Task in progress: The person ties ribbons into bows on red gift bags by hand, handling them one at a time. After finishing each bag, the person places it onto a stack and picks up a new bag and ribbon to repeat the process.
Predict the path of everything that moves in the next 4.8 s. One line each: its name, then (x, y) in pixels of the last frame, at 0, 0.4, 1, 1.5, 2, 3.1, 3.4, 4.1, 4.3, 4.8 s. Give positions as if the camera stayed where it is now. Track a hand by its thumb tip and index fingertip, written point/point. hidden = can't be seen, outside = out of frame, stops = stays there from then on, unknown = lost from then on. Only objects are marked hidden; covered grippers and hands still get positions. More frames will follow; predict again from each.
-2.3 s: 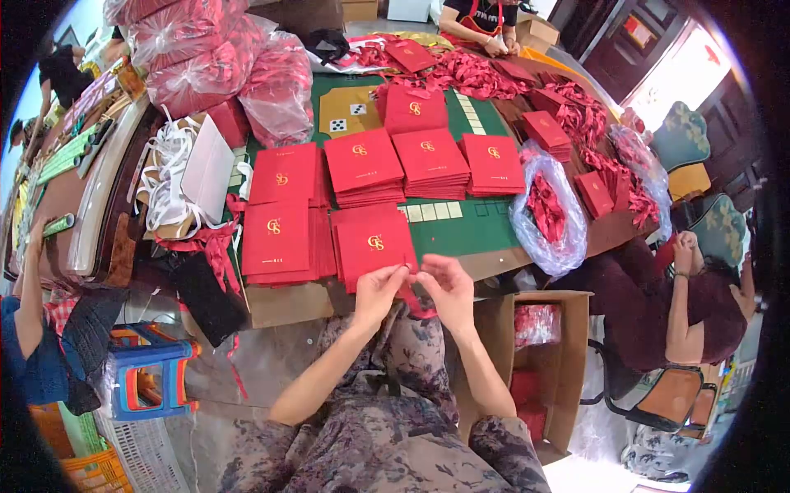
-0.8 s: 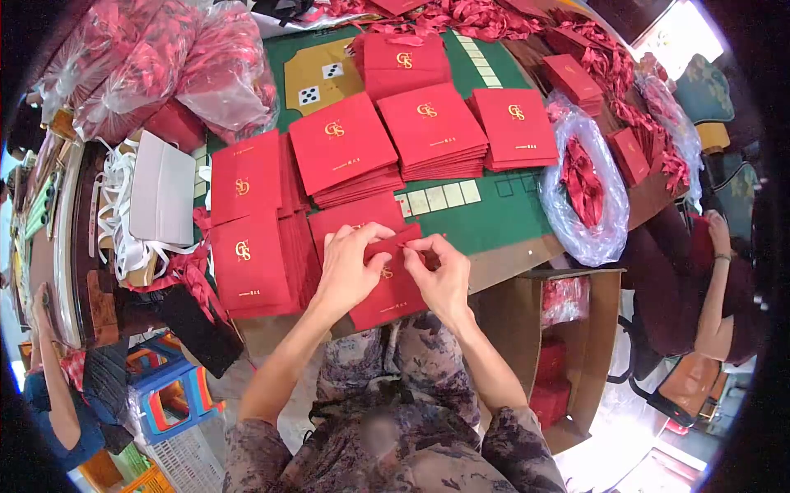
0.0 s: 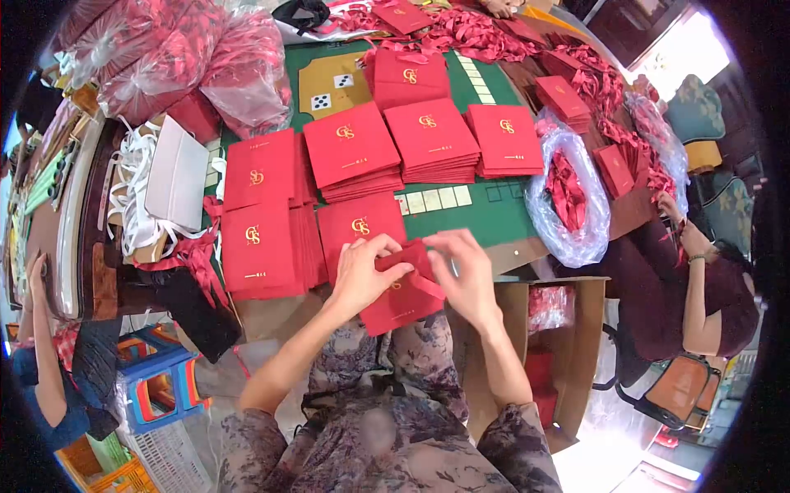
red gift bag with gold logo: (400, 291) (402, 304) (403, 301) (391, 289) (385, 266) (371, 259) (379, 268) (397, 282) (397, 283) (399, 289)
red satin ribbon: (426, 285) (424, 306) (427, 306) (408, 282) (414, 266) (400, 243) (406, 248) (415, 251) stops
left hand: (407, 268)/(396, 253) (406, 296)/(412, 288) (405, 288)/(412, 283) (399, 273)/(399, 263) (391, 242)/(391, 229) (370, 274)/(365, 263) (350, 253)/(346, 229) (366, 265)/(367, 255) (363, 261)/(365, 255) (367, 263)/(370, 261)
right hand: (434, 255)/(430, 241) (424, 280)/(412, 276) (428, 287)/(418, 283) (425, 209)/(422, 209) (449, 304)/(454, 298) (387, 291)/(387, 282) (391, 279)/(394, 273) stops

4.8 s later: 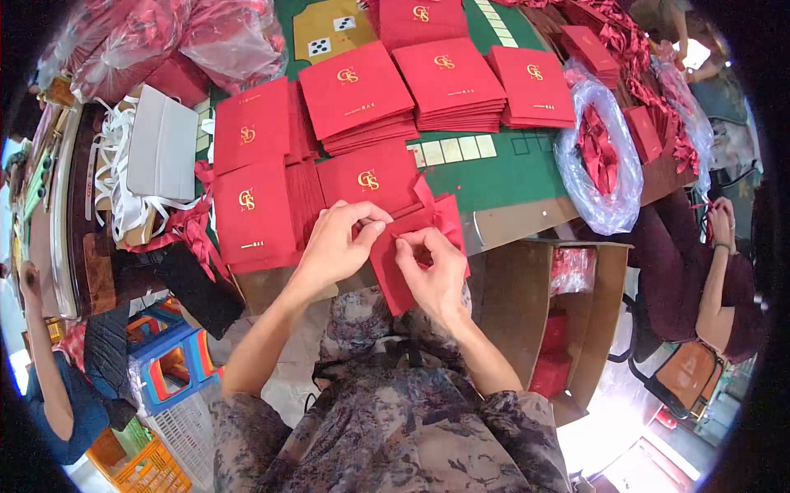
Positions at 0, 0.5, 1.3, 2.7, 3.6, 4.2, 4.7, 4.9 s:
red gift bag with gold logo: (416, 254) (415, 253) (425, 256) (404, 269) (393, 267) (426, 259) (395, 269) (344, 236)
red satin ribbon: (436, 213) (432, 209) (441, 210) (414, 243) (405, 225) (432, 211) (416, 207) (365, 165)
left hand: (378, 225)/(381, 222) (379, 226)/(383, 221) (403, 246)/(399, 226) (388, 207)/(388, 209) (404, 207)/(400, 200) (411, 270)/(386, 200) (380, 264)/(382, 208) (328, 221)/(341, 161)
right hand: (400, 245)/(407, 242) (403, 242)/(408, 241) (404, 251)/(408, 238) (441, 187)/(462, 202) (432, 199)/(430, 190) (450, 161)/(441, 166) (487, 148)/(484, 142) (582, 157)/(590, 151)

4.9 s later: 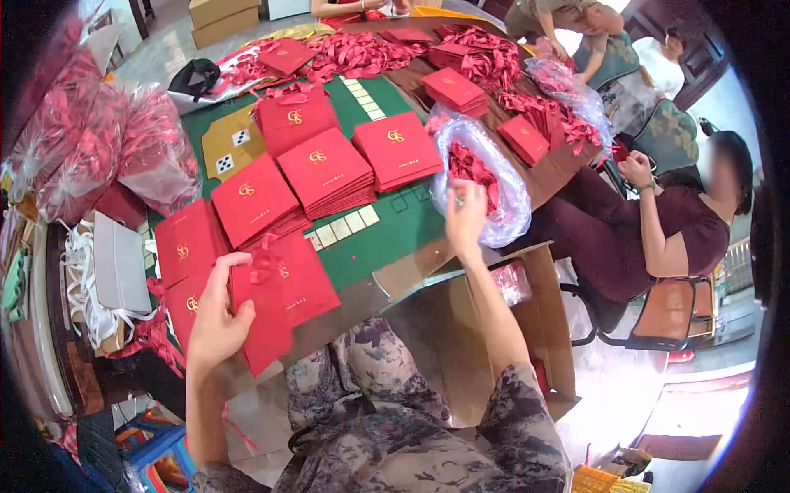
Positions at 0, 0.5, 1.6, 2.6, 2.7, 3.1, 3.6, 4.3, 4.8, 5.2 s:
red gift bag with gold logo: (262, 316) (310, 301) (315, 301) (328, 327) (330, 327) (322, 343) (325, 340) (327, 337) (315, 334) (315, 336)
red satin ribbon: (263, 261) (292, 242) (295, 244) (295, 286) (297, 293) (282, 303) (297, 315) (296, 312) (277, 287) (271, 280)
red satin ribbon: hidden (436, 216) (362, 286) (373, 274) (373, 275) (360, 280) (357, 328) (359, 321) (324, 305) (319, 296)
left hand: (248, 307)/(246, 262) (337, 271)/(320, 252) (321, 281)/(310, 259) (323, 314)/(322, 302) (324, 319)/(328, 309) (327, 332)/(316, 324) (329, 341)/(332, 335) (332, 345)/(334, 340) (314, 309)/(306, 303) (305, 307)/(295, 298)
right hand: (452, 191)/(458, 184) (412, 223)/(416, 221) (358, 289)/(352, 281) (341, 311)/(346, 306) (338, 313)/(343, 307) (338, 313)/(338, 305) (340, 321)/(339, 315) (325, 307)/(327, 312) (347, 252)/(356, 249) (351, 299)/(354, 296)

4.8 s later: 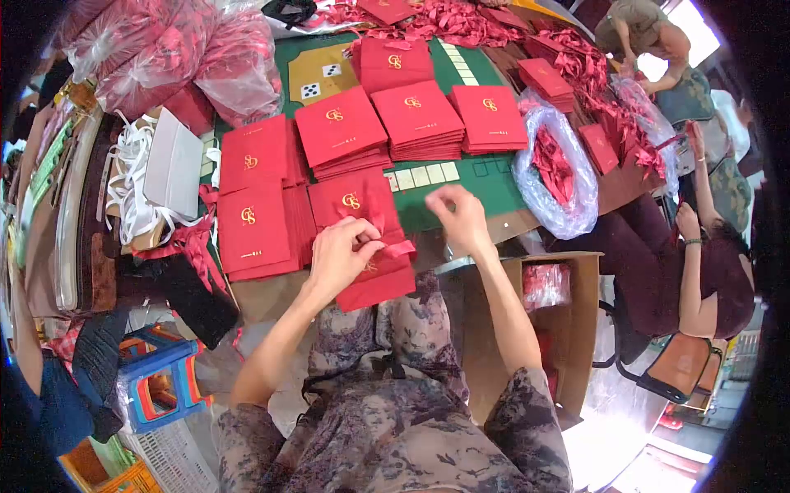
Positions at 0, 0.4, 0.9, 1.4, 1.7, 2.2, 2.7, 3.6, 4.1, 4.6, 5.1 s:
red satin ribbon: (348, 214) (342, 207) (349, 223) (353, 221) (355, 221) (356, 223) (360, 221) (358, 222) (358, 220) (359, 221) (364, 226)
red satin ribbon: (391, 244) (384, 237) (380, 220) (385, 218) (386, 216) (387, 218) (392, 217) (391, 215) (392, 215) (394, 214) (398, 246)
left hand: (380, 246)/(374, 238) (369, 243)/(362, 231) (341, 265)/(343, 246) (340, 257)/(342, 246) (344, 253)/(345, 246) (344, 254)/(349, 248) (350, 255)/(355, 247) (347, 255)/(352, 245) (348, 256)/(354, 247) (352, 256)/(358, 247) (365, 267)/(363, 254)
right hand: (426, 198)/(434, 199) (414, 248)/(419, 246) (367, 259)/(368, 247) (369, 264)/(373, 261) (368, 267)/(374, 265) (370, 268)/(376, 267) (369, 265)/(378, 265) (365, 266)/(374, 265) (364, 263)/(373, 262) (364, 261)/(369, 258) (378, 239)/(381, 235)

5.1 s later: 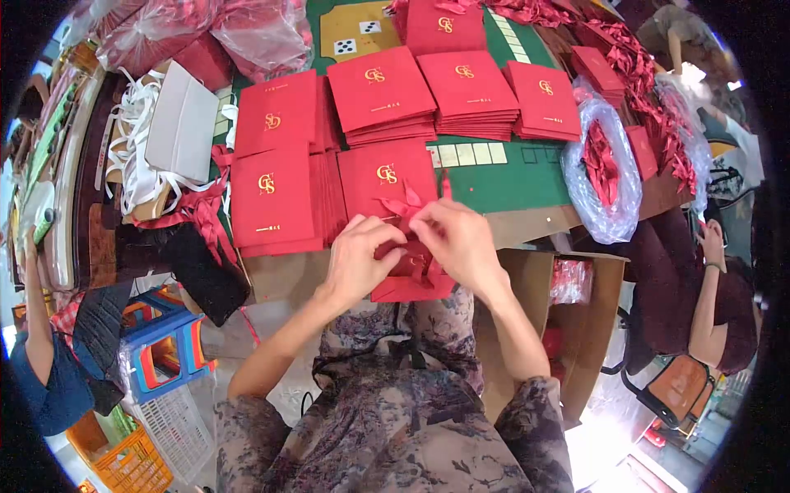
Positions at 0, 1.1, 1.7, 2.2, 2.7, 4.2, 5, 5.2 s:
red gift bag with gold logo: (410, 269) (411, 271) (425, 271) (423, 273) (425, 271) (434, 38) (453, 28) (453, 28)
red satin ribbon: (402, 206) (410, 206) (401, 211) (423, 216) (426, 221) outside (460, 0) (460, 0)
red satin ribbon: (441, 234) (430, 277) (425, 230) (450, 227) (439, 237) outside hidden hidden
left hand: (399, 252)/(399, 238) (409, 254)/(401, 238) (411, 232)/(402, 201) (413, 201)/(409, 197) (428, 204)/(426, 197) (395, 25)/(398, 12) (410, 25)/(396, 2) (410, 73)/(412, 45)
right hand: (419, 224)/(422, 219) (417, 244)/(416, 247) (426, 182)/(422, 185) (456, 194)/(468, 198) (442, 209)/(446, 203) (517, 165)/(511, 161) (578, 200)/(577, 194) (599, 182)/(603, 176)

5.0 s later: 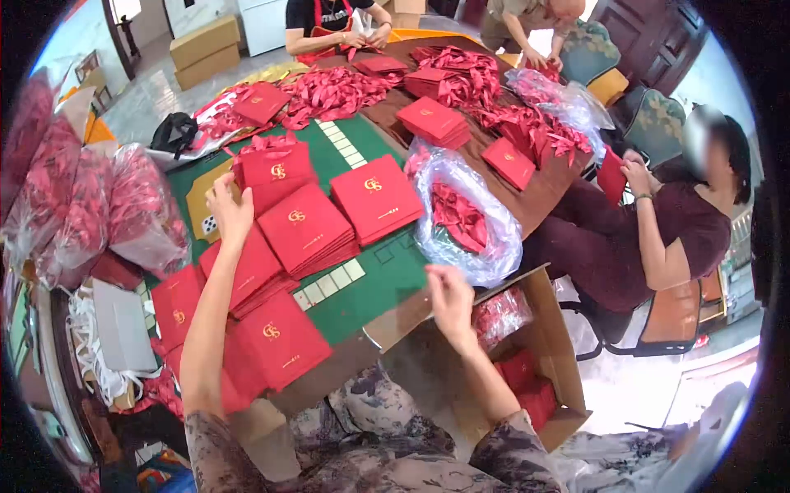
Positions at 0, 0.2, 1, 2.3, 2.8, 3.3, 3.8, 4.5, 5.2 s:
red gift bag with gold logo: (279, 341) (279, 341) (279, 341) (279, 341) (279, 341) (288, 345) (288, 352) (287, 354) (302, 364)
red satin ribbon: hidden hidden (373, 287) (315, 352) (331, 366) (320, 364) (309, 359) (311, 362) (316, 364)
left hand: (243, 191)/(224, 176) (245, 254)/(235, 232) (308, 383)/(299, 353) (307, 361)/(312, 354) (302, 359)/(289, 342) (285, 336)/(268, 315) (282, 339)/(270, 323) (279, 341)/(276, 323) (298, 341)/(285, 332)
right hand: (433, 276)/(431, 271) (456, 240)/(458, 232) (387, 298)/(390, 293) (335, 322)/(336, 322) (328, 328)/(319, 329) (311, 346)/(311, 342) (294, 334)/(297, 329) (292, 336)/(298, 332) (299, 326)/(296, 312)

